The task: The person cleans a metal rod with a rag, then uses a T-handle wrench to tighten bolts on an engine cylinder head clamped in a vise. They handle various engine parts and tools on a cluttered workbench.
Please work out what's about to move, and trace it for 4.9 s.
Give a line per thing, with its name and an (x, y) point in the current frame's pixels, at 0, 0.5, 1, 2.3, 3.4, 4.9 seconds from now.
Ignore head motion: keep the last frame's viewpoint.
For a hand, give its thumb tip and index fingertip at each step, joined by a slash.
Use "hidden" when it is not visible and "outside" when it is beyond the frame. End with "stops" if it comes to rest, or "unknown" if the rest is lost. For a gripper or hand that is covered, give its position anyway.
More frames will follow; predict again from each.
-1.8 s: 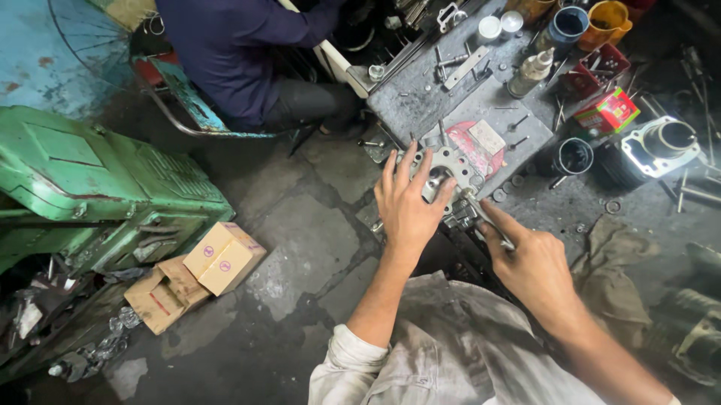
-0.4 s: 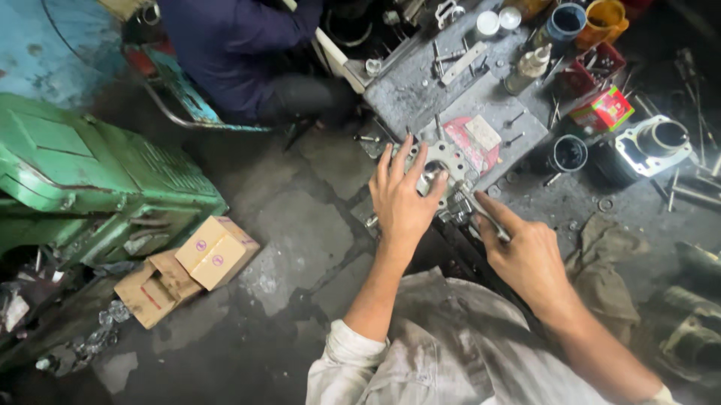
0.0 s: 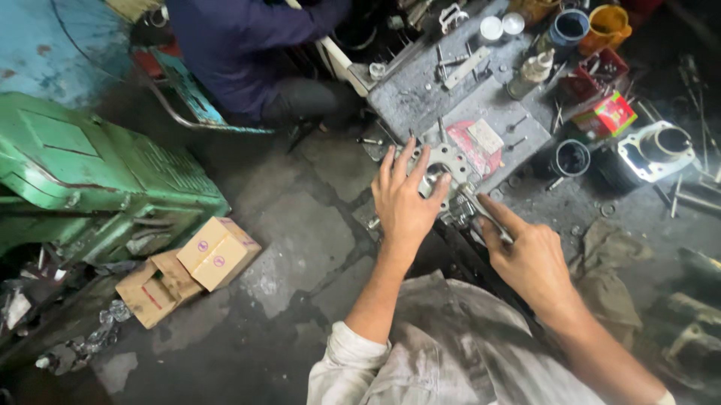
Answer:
metal T-handle wrench: (487, 216) (491, 212) (498, 214) (472, 195) (488, 202) (505, 215)
left hand: (449, 176)/(429, 146) (451, 178)/(430, 147) (451, 182)/(439, 155) (368, 257)/(371, 258) (426, 182)/(421, 164) (452, 256)/(427, 197)
right hand: (486, 223)/(485, 195) (486, 224)/(486, 195) (494, 226)/(494, 198) (474, 209)/(462, 182) (507, 230)/(488, 210) (521, 249)/(511, 208)

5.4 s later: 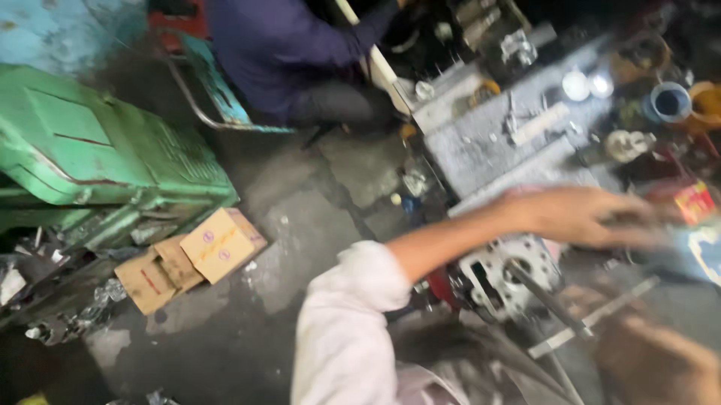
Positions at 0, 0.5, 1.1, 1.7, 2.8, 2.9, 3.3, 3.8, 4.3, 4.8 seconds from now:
metal T-handle wrench: (552, 301) (515, 282) (549, 299) (510, 286) (528, 299) (529, 284) (521, 289) (554, 322) (505, 272) (547, 310)
left hand: (624, 265)/(647, 255) (461, 319)/(449, 333) (667, 285)/(662, 268) (504, 330)/(472, 330) (583, 265)/(592, 254) (551, 318)/(498, 321) (467, 364)/(466, 297) (680, 284)/(676, 255) (508, 323)/(479, 321) (469, 375)/(482, 301)
right hand: (605, 305)/(579, 289) (530, 312)/(525, 271) (553, 325)/(541, 312) (555, 333)/(544, 275) (628, 317)/(618, 289) (635, 318)/(663, 261) (545, 332)/(544, 300) (575, 332)/(565, 321) (569, 318)/(564, 263) (556, 354)/(552, 327)

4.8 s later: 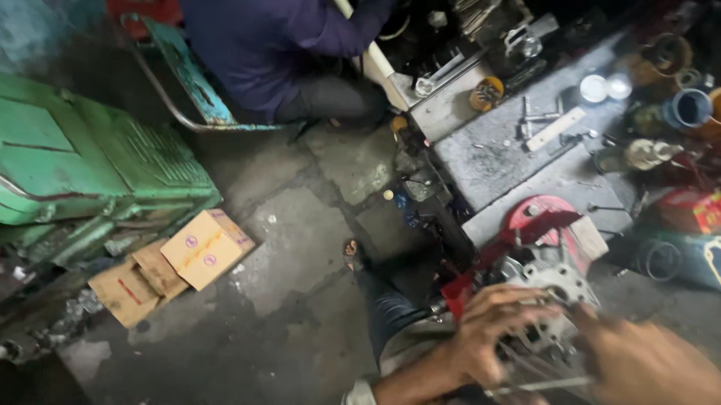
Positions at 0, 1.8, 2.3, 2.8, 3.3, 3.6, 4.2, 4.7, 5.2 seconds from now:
metal T-handle wrench: (575, 315) (563, 297) (532, 259) (580, 367) (540, 276) (538, 267) (564, 358) (533, 262) (521, 276)
right hand: (585, 360)/(579, 332) (598, 307)/(575, 302) (547, 294)/(541, 244) (584, 344)/(571, 307) (609, 290)/(588, 258) (569, 303)/(565, 249) (571, 324)/(574, 305) (605, 273)/(579, 249) (542, 311)/(543, 280)

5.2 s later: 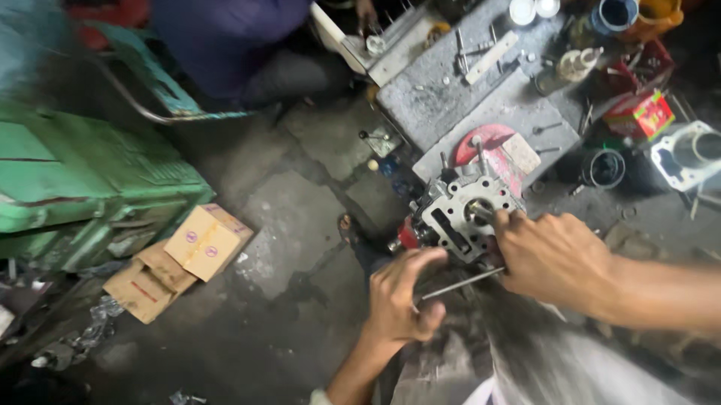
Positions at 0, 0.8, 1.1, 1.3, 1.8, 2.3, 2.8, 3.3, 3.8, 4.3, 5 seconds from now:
metal T-handle wrench: (493, 225) (521, 222) (499, 213) (468, 213) (487, 213) (516, 212) (493, 223) (541, 259) (644, 322) (607, 259) (620, 209)
dirty olive-brown rag: (636, 247) (636, 247) (636, 247) (636, 247) (636, 247) (636, 247) (636, 247) (636, 247) (636, 247) (636, 247) outside
left hand: (457, 298)/(446, 270) (614, 170)/(625, 124) (480, 275)/(462, 271) (425, 289)/(415, 249) (599, 228)/(615, 195) (523, 197)/(488, 204) (462, 307)/(450, 247) (625, 275)/(622, 260) (393, 148)/(400, 139) (348, 240)/(351, 235) (341, 231)/(341, 224)
right hand: (518, 258)/(518, 226) (562, 245)/(542, 217) (554, 244)/(536, 174) (502, 247)/(496, 209) (540, 264)/(540, 263) (573, 240)/(575, 191) (519, 275)/(519, 241) (531, 251)/(528, 255) (620, 290)/(600, 294) (582, 249)/(585, 238) (603, 311)/(606, 306)

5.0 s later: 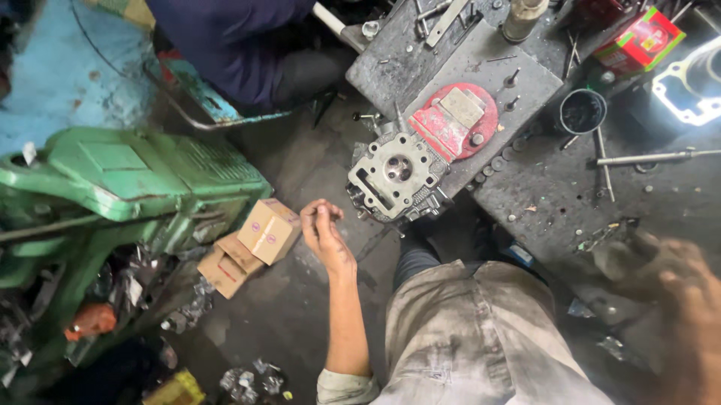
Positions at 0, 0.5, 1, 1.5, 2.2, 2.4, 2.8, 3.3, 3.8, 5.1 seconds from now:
dirty olive-brown rag: (640, 264) (349, 135) (235, 110) (331, 123) (559, 198) stops
small dark engine valve: (513, 102) (513, 102) (513, 102) (513, 102) (519, 85) (521, 80) (448, 122) (404, 144) (403, 147) (401, 154)
left hand: (322, 207)/(323, 202) (364, 135)/(368, 127) (359, 126)/(362, 122) (362, 132)/(360, 134) (364, 136)/(365, 139) (346, 140)/(342, 131) (366, 145)/(368, 122) (377, 144)/(384, 117) (372, 145)/(382, 117) (377, 151)/(373, 112)
right hand: (652, 274)/(661, 268) (424, 183)/(407, 146) (412, 168)/(410, 148) (426, 171)/(437, 149) (514, 97)/(529, 84) (524, 89)/(534, 88) (461, 123)/(483, 101) (420, 149)/(425, 150) (407, 178)/(412, 157) (414, 198)/(409, 153)

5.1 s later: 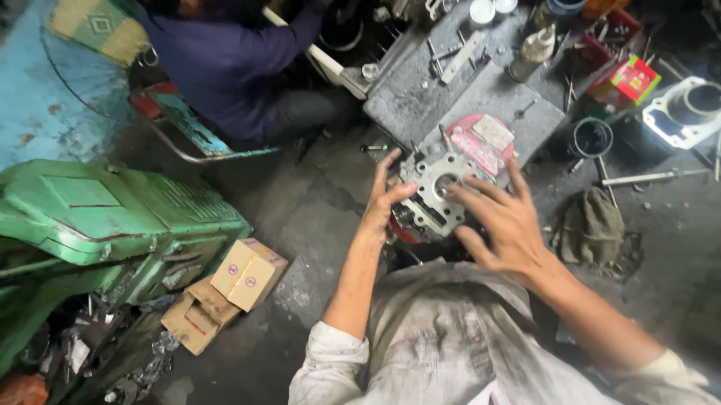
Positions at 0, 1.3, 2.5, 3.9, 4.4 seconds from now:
small dark engine valve: (446, 189) (552, 122) (484, 183) hidden hidden
left hand: (411, 188)/(398, 151) (408, 185)/(410, 153) (472, 204)/(472, 154) (425, 207)/(422, 193) (461, 185)/(466, 179)
right hand: (458, 230)/(453, 188) (562, 131)/(556, 126) (512, 188)/(513, 174) (579, 163)/(591, 146) (569, 152)/(593, 131)

